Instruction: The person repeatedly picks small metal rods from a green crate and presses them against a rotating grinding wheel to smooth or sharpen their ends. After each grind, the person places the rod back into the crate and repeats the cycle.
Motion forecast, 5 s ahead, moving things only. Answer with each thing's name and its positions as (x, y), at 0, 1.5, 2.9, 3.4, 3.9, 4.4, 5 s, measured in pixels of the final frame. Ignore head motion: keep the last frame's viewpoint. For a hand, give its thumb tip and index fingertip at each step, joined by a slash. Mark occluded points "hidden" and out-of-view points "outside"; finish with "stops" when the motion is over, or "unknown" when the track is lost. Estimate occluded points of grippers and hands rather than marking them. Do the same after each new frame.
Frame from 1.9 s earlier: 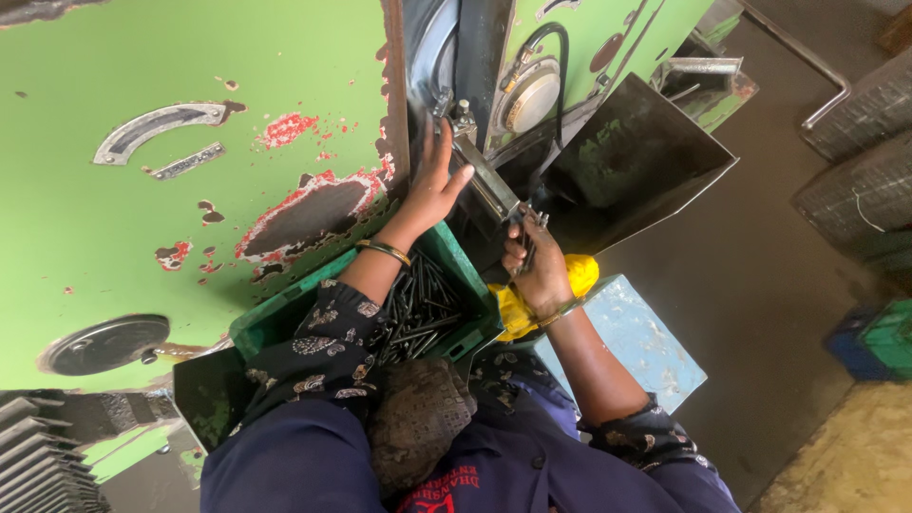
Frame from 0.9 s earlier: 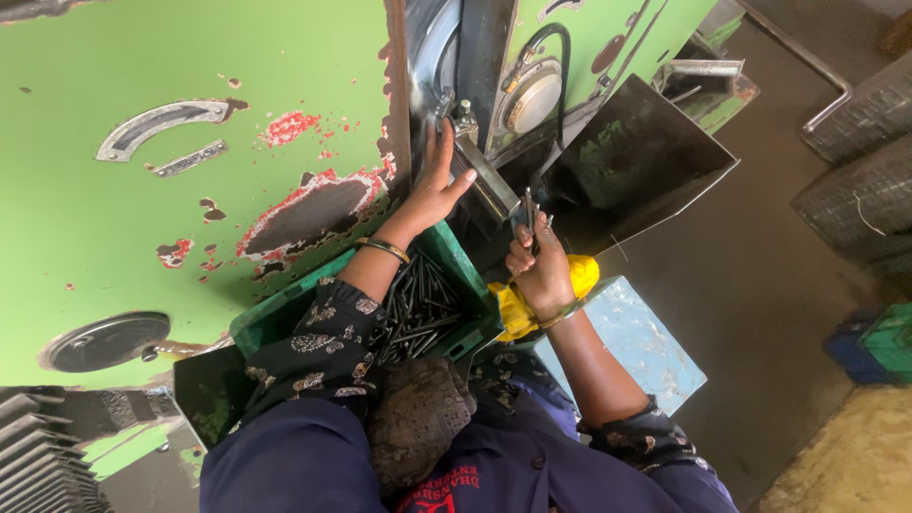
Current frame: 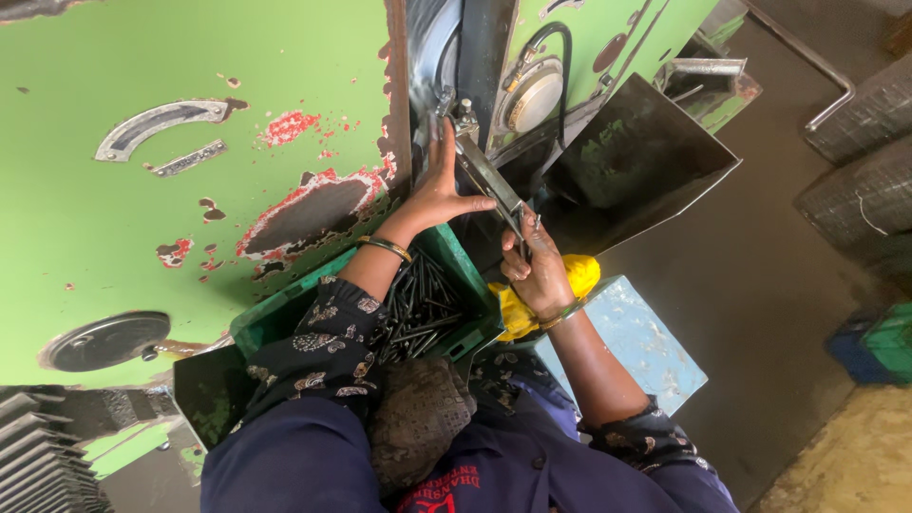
small bunch of metal rods: (523, 235) (524, 228) (535, 232) (535, 239) (526, 235) (530, 240) (543, 225)
left hand: (492, 208)/(443, 118) (486, 186)/(443, 115) (474, 173)/(443, 118) (472, 165)/(445, 116) (489, 197)/(445, 121) (471, 166)/(443, 119) (470, 168)/(445, 118)
right hand: (533, 217)/(513, 201) (528, 225)/(521, 191) (539, 217)/(542, 196) (551, 217)/(543, 208) (529, 222)/(527, 226) (533, 219)/(528, 211) (553, 219)/(546, 209)

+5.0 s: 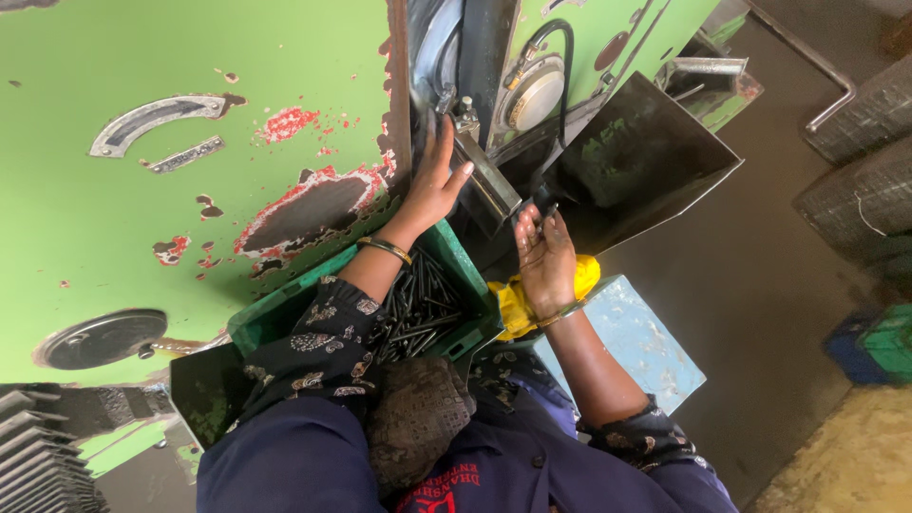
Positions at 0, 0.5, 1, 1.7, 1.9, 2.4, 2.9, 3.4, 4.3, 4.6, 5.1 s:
small bunch of metal rods: (543, 224) (517, 228) hidden hidden hidden hidden hidden hidden hidden hidden hidden
left hand: (470, 166)/(445, 116) (493, 200)/(442, 113) (470, 161)/(445, 117) (474, 171)/(445, 115) (468, 166)/(445, 115) (465, 159)/(443, 116) (472, 227)/(473, 168) (430, 282)/(441, 241) (455, 274)/(463, 245) (461, 266)/(466, 245) (473, 272)/(479, 267)
right hand: (552, 218)/(546, 208) (532, 219)/(521, 191) (536, 215)/(517, 197) (534, 216)/(519, 205) (533, 216)/(519, 206) (532, 214)/(515, 202) (545, 208)/(531, 198) (565, 211)/(562, 192) (450, 322)/(418, 286) (422, 332)/(401, 309) (440, 302)/(421, 286)

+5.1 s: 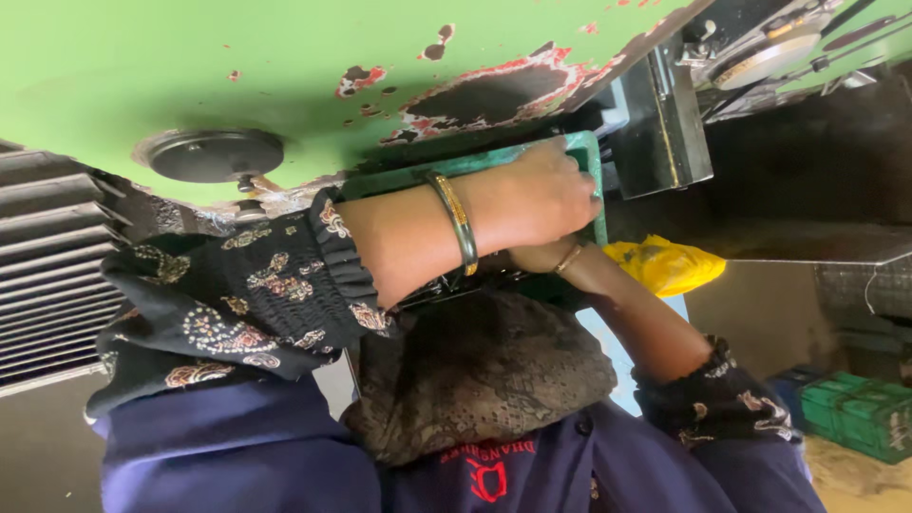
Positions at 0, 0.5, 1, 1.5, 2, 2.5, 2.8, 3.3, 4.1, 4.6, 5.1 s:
large bunch of metal rods: hidden hidden hidden hidden hidden hidden hidden hidden (490, 245) (490, 221) (526, 226)
left hand: (564, 217)/(569, 213) (566, 216)/(571, 210) (564, 193)/(565, 190) (572, 214)/(571, 209) (569, 194)/(565, 195) (563, 166)/(556, 168) (549, 163)/(542, 165) (560, 172)/(554, 171) (563, 185)/(560, 186) (543, 154)/(553, 150) (519, 169)/(562, 143)
right hand: (492, 226)/(477, 202) (482, 205)/(476, 180) (469, 208)/(461, 180) (471, 211)/(465, 181) (457, 193)/(458, 161) (437, 213)/(429, 169) (435, 214)/(425, 172) (443, 220)/(435, 178) (484, 274)/(471, 245) (473, 214)/(464, 199) (522, 215)/(510, 207)

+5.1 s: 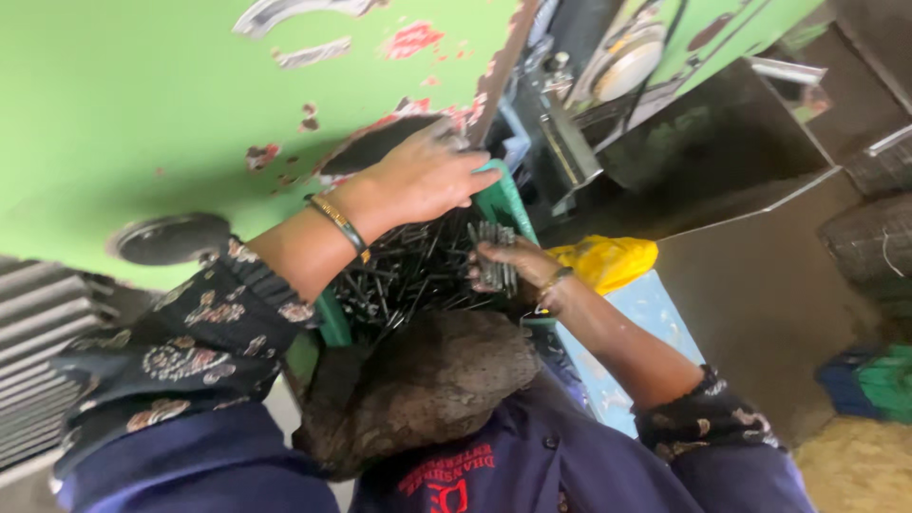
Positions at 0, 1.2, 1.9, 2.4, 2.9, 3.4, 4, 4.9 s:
large bunch of metal rods: (496, 258) (570, 215) (576, 213) (579, 214) (572, 215) stops
left hand: (465, 206)/(496, 175) (543, 163)/(507, 71) (535, 147)/(508, 68) (537, 148)/(504, 71) (537, 153)/(508, 73) (543, 171)/(508, 72) (527, 131)/(511, 73) (528, 121)/(508, 72)
right hand: (488, 248)/(478, 244) (579, 183)/(566, 186) (587, 187)/(576, 179) (590, 199)/(575, 182) (582, 191)/(572, 196) (581, 189)/(575, 196) (583, 192)/(575, 204) (580, 195)/(573, 185)

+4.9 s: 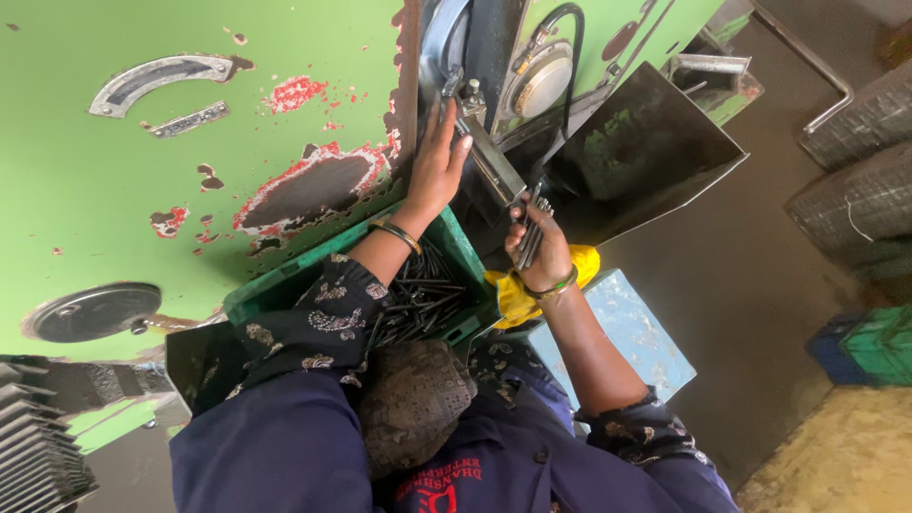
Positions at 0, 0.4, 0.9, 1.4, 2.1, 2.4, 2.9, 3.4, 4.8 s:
large bunch of metal rods: (532, 232) (533, 234) (536, 230) (530, 231) (541, 214) (547, 166) (549, 196) (534, 206) (539, 221)
left hand: (475, 143)/(448, 98) (495, 190)/(447, 98) (478, 155)/(451, 98) (497, 189)/(447, 98) (498, 185)/(450, 102) (492, 176)/(451, 100) (479, 153)/(454, 99) (499, 184)/(452, 96) (476, 149)/(451, 96)
right hand: (535, 207)/(527, 198) (543, 203)/(531, 194) (544, 203)/(537, 206) (530, 213)/(525, 179) (549, 178)/(546, 185) (556, 122)/(545, 136) (546, 173)/(541, 165) (534, 204)/(525, 186) (544, 196)/(538, 203)

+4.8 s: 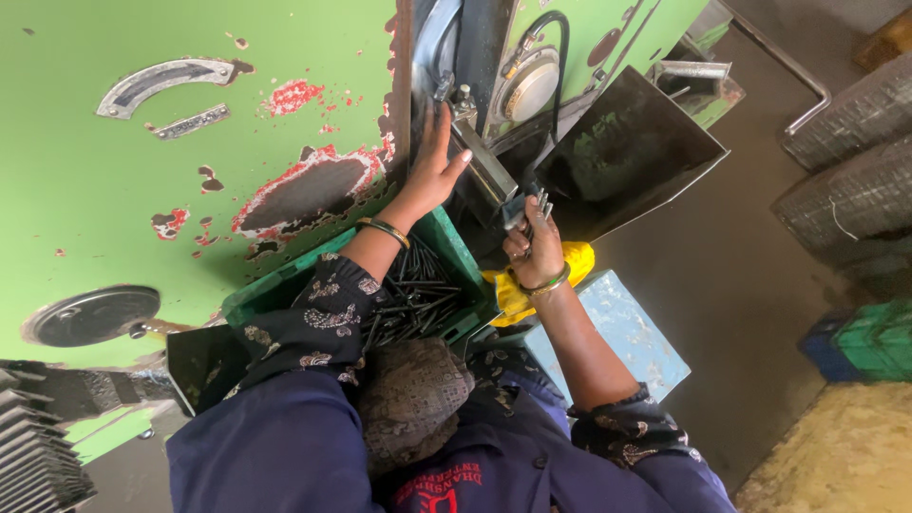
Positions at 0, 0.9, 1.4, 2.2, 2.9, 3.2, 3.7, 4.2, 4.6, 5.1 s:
left hand: (468, 155)/(443, 104) (469, 152)/(439, 102) (479, 175)/(440, 104) (488, 189)/(439, 105) (485, 187)/(437, 107) (483, 181)/(440, 102) (469, 159)/(440, 106) (488, 195)/(436, 104) (471, 161)/(439, 107) (489, 197)/(438, 104)
right hand: (536, 199)/(530, 206) (526, 207)/(525, 196) (551, 200)/(539, 198) (526, 208)/(512, 182) (534, 207)/(522, 203) (542, 204)/(531, 209) (537, 203)/(529, 185) (522, 207)/(510, 180) (525, 202)/(518, 198) (538, 208)/(527, 204)

